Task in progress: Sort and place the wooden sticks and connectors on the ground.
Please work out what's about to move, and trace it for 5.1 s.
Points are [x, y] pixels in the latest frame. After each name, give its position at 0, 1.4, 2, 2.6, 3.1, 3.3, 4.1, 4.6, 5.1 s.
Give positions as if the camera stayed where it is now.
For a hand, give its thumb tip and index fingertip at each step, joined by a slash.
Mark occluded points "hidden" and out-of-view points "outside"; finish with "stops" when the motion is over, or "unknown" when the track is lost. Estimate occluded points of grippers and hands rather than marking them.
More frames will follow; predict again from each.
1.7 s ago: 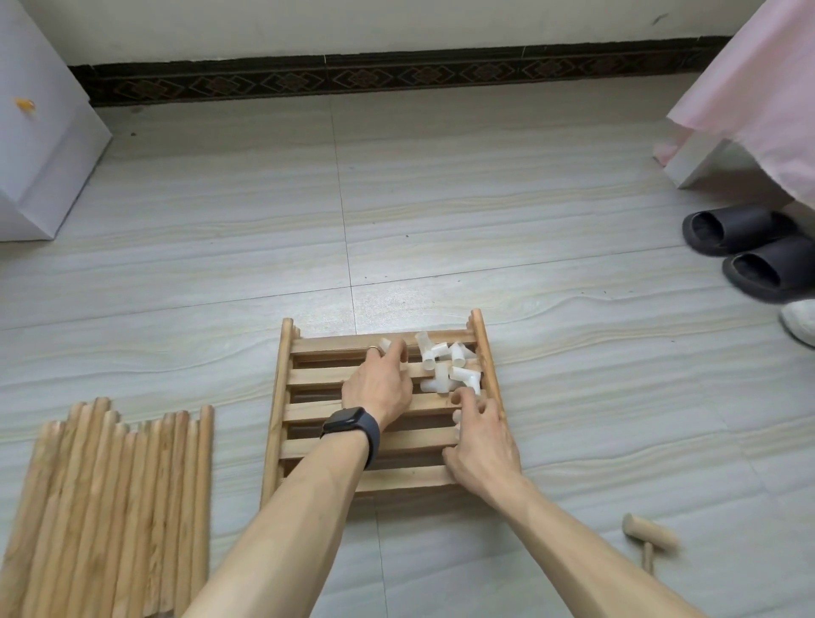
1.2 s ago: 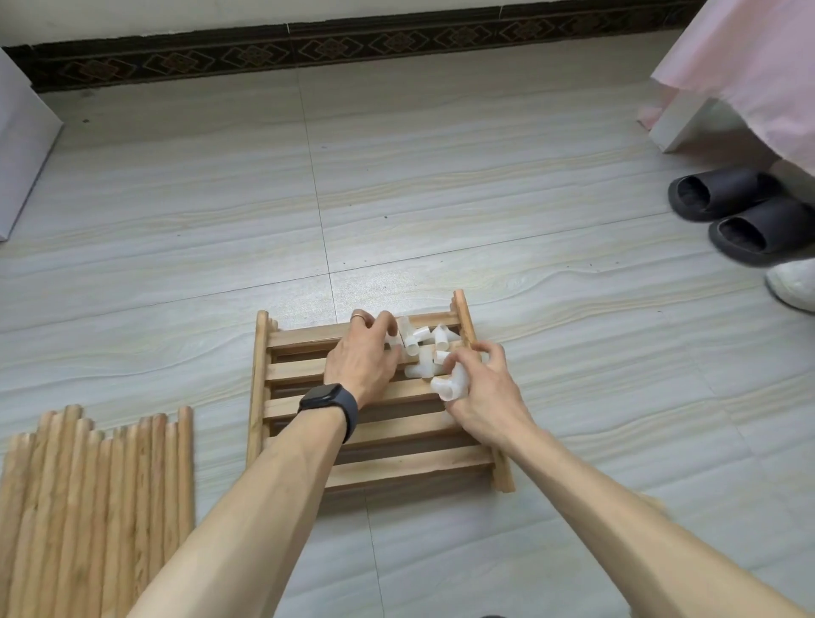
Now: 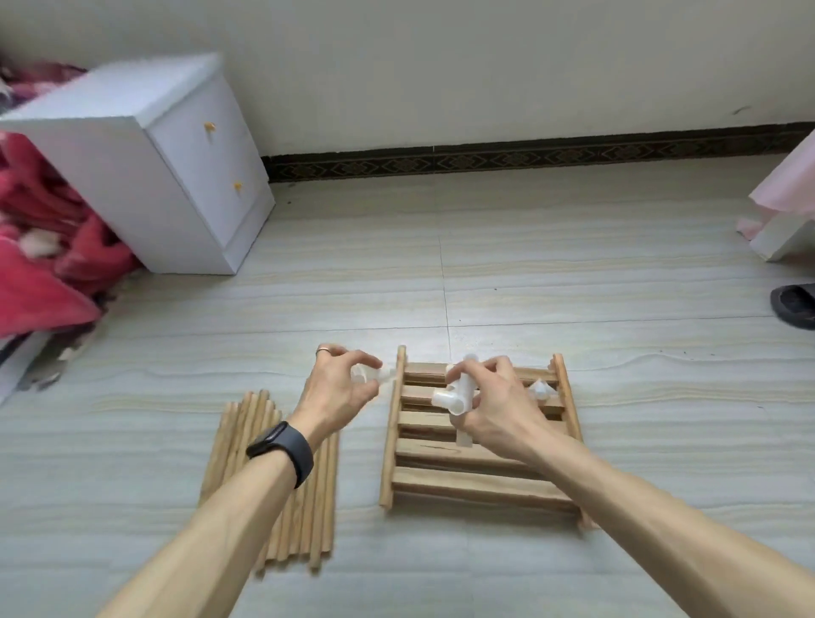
white plastic connector: [371, 375] outside hidden hidden hidden hidden hidden hidden hidden
handful of white plastic connectors: [458, 398] outside hidden hidden hidden hidden hidden hidden hidden
white plastic connector: [518, 407] [518, 407] [518, 407] [518, 407] [515, 406] [519, 400] [527, 400] [496, 401] [276, 496]
white plastic connector: [541, 390] [541, 390] [541, 390] [541, 390] [537, 389] [531, 388] [542, 387] [541, 403] [343, 463]
left hand: [376, 383]/[382, 369] outside [307, 427]/[310, 380] [502, 418]/[503, 386] [522, 407]/[506, 385] [522, 394]/[511, 394] [532, 397]/[522, 397] [498, 383]/[490, 386] [268, 484]/[264, 492]
right hand: [454, 414]/[446, 381] outside [350, 460]/[338, 450] [600, 459]/[590, 431] [531, 389]/[542, 375] [529, 385]/[540, 382] [549, 397]/[543, 396] [552, 406]/[549, 406] [345, 461]/[352, 461]

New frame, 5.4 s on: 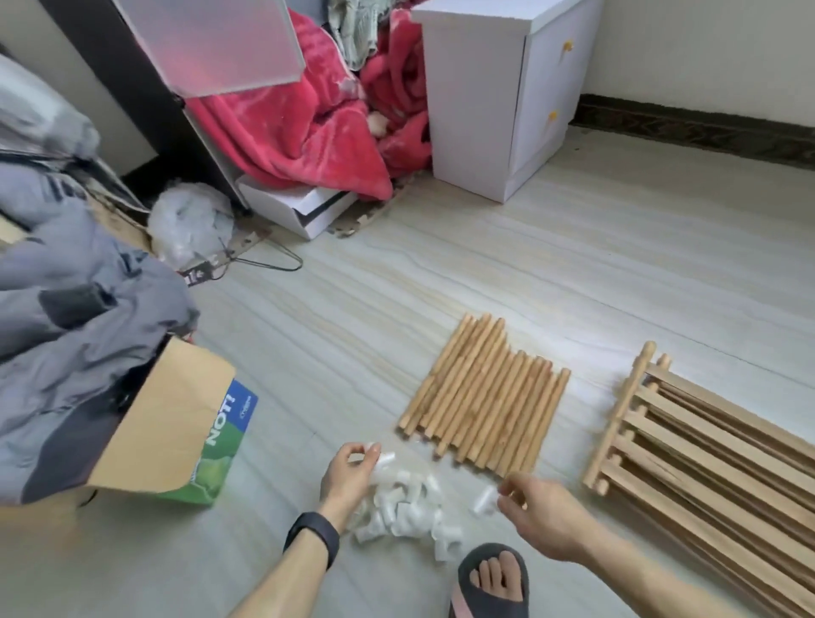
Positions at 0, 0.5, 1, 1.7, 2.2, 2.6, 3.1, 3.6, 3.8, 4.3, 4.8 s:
slatted wooden shelf panel: [726, 478] [726, 478] [726, 478] [722, 476] [803, 521] outside outside outside outside [715, 502] [715, 515]
stack of slatted wooden panels: [726, 499] [726, 499] [726, 499] [725, 498] [789, 540] outside outside stops
white plastic connector: [486, 501] [454, 506] hidden hidden hidden hidden hidden hidden hidden hidden hidden
left hand: [378, 444]/[372, 452] [368, 451]/[366, 450] [405, 426]/[400, 408] [631, 455]/[606, 425] [692, 489]/[682, 455] outside outside outside [700, 432]/[708, 400] [587, 498]/[599, 446] [585, 539]/[606, 491]
right hand: [498, 492]/[500, 493] [463, 513]/[457, 495] [495, 477]/[487, 466] outside outside outside outside outside outside outside outside/[788, 617]

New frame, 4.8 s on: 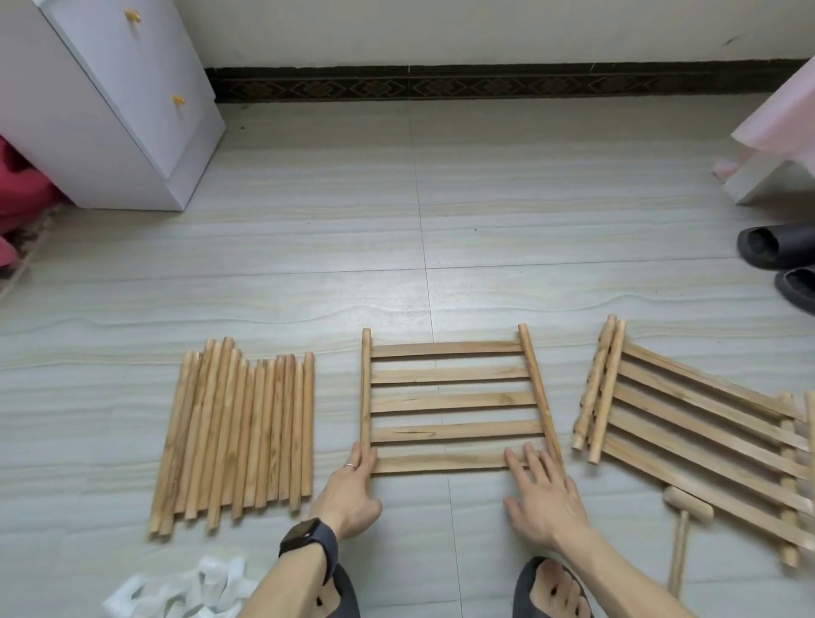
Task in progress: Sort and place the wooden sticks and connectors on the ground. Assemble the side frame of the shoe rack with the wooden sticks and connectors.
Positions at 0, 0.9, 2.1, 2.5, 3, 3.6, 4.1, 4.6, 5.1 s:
white plastic connector: hidden hidden [367, 400] [394, 395] [401, 380] [381, 319] [368, 332] [367, 333] [373, 326]
left hand: [370, 502]/[376, 443] [126, 586]/[120, 553] [361, 390]/[367, 371] [396, 402]/[394, 390] [409, 388]/[408, 372] [378, 379]/[363, 359] [378, 380]/[363, 363] [379, 382]/[364, 364] [378, 367]/[367, 350]
right hand: [508, 492]/[511, 443] [349, 486]/[342, 437] [390, 391]/[379, 399] [404, 398]/[409, 397] [396, 368]/[400, 365] [376, 316]/[381, 316] [370, 319]/[380, 333] [365, 322]/[364, 331] [376, 318]/[378, 312]

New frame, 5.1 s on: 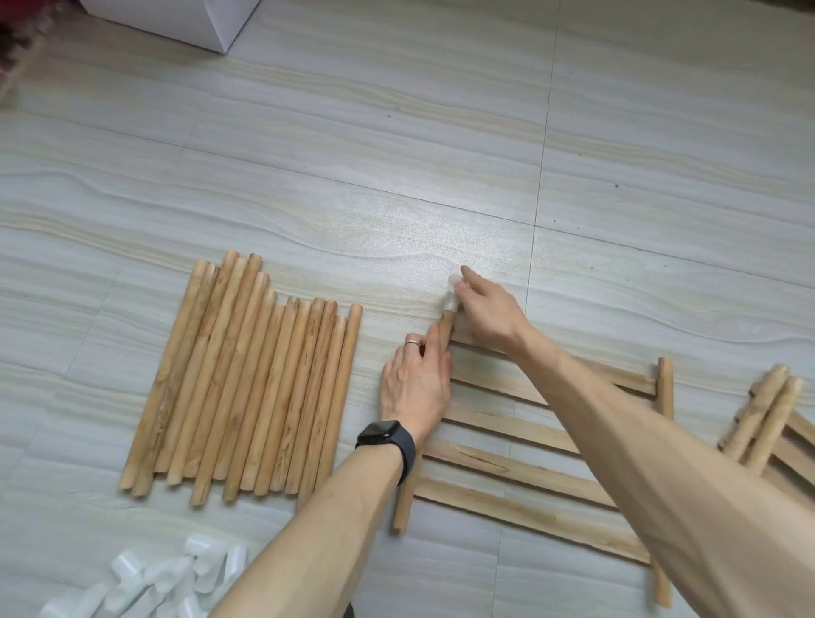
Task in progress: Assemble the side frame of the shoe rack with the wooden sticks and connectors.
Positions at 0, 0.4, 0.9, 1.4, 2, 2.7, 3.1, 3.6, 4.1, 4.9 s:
white plastic connector: hidden hidden hidden [123, 559] [449, 401] [616, 365] [663, 344] [642, 346] [645, 353] [650, 351]
left hand: [446, 352]/[435, 321] [305, 378]/[311, 352] [132, 548]/[110, 532] [127, 536]/[117, 521] [442, 376]/[421, 386] [514, 392]/[492, 356] [484, 440]/[473, 369] [485, 430]/[470, 367] stops
right hand: [461, 282]/[460, 271] [420, 419]/[453, 364] [395, 463]/[437, 400] [396, 464]/[437, 400] [427, 420]/[422, 394] [630, 357]/[617, 354] [684, 340]/[673, 329] [662, 336]/[641, 332] [669, 349]/[653, 341] [516, 336]/[519, 309]

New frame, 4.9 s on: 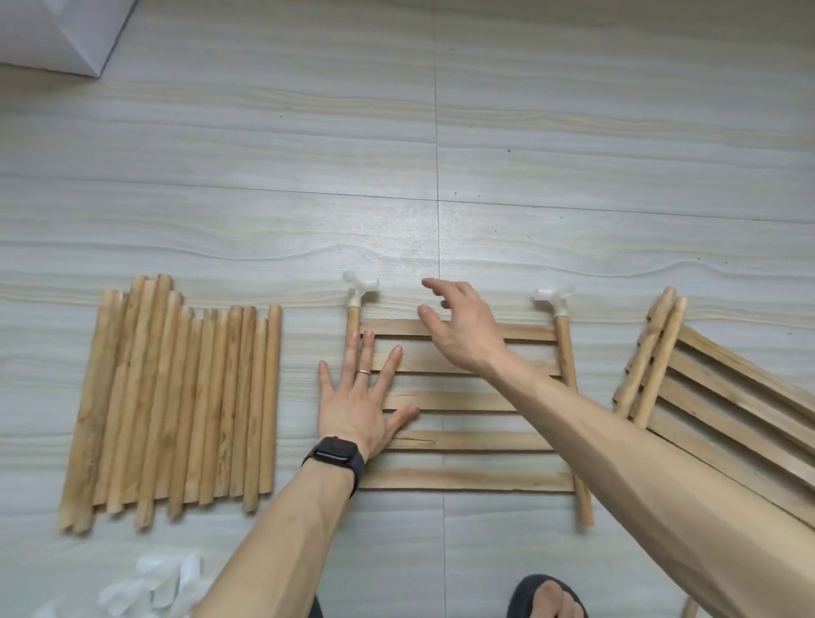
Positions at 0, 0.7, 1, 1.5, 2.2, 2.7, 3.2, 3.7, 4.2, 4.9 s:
white plastic connector: hidden hidden hidden hidden hidden hidden hidden hidden [199, 566] [321, 515]
left hand: [417, 401]/[395, 344] [415, 400]/[393, 344] [415, 400]/[392, 345] [415, 400]/[392, 345] [415, 400]/[391, 343] [415, 397]/[386, 344] [415, 399]/[389, 343] [181, 468]/[182, 437] [186, 573]/[176, 551] [304, 507]/[302, 481]
right hand: [422, 305]/[424, 280] [371, 285]/[370, 281] [354, 291]/[368, 282] [352, 291]/[372, 280] [348, 294]/[371, 281] [351, 288]/[357, 279] [358, 296]/[364, 270] [394, 471]/[399, 405] [375, 547]/[360, 464] [307, 544]/[317, 488]

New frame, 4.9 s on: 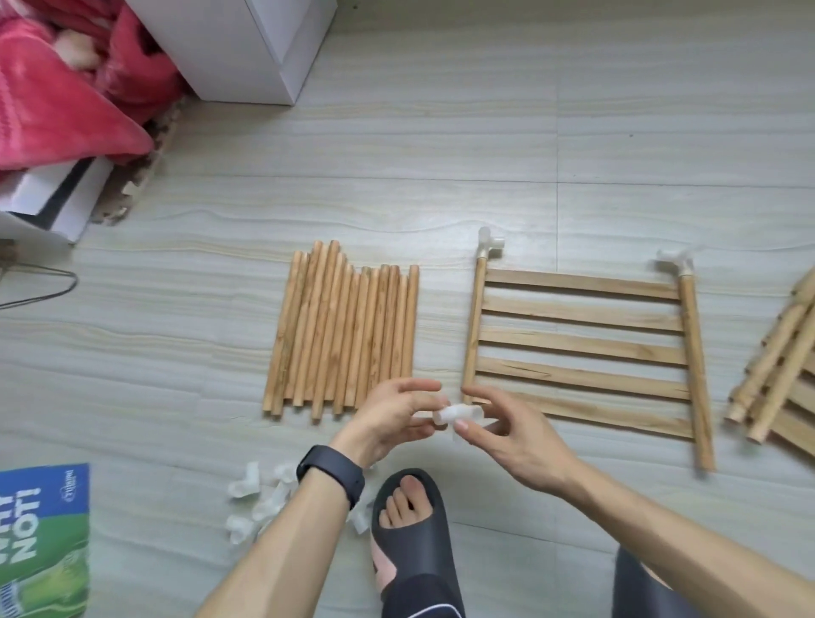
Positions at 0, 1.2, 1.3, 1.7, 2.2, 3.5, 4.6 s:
white plastic connector: [458, 415] [481, 444] [478, 448] [468, 439] [461, 441] [477, 427] [477, 427]
left hand: [447, 404]/[442, 390] [470, 445]/[459, 427] [466, 441]/[461, 431] [467, 456]/[465, 393] [471, 449]/[474, 390] [458, 438]/[464, 387] [510, 368]/[516, 379]
right hand: [454, 423]/[457, 392] [475, 456]/[480, 436] [474, 452]/[478, 445] [474, 440]/[468, 453] [473, 437]/[483, 439] [484, 443]/[501, 383] [542, 414]/[533, 388]

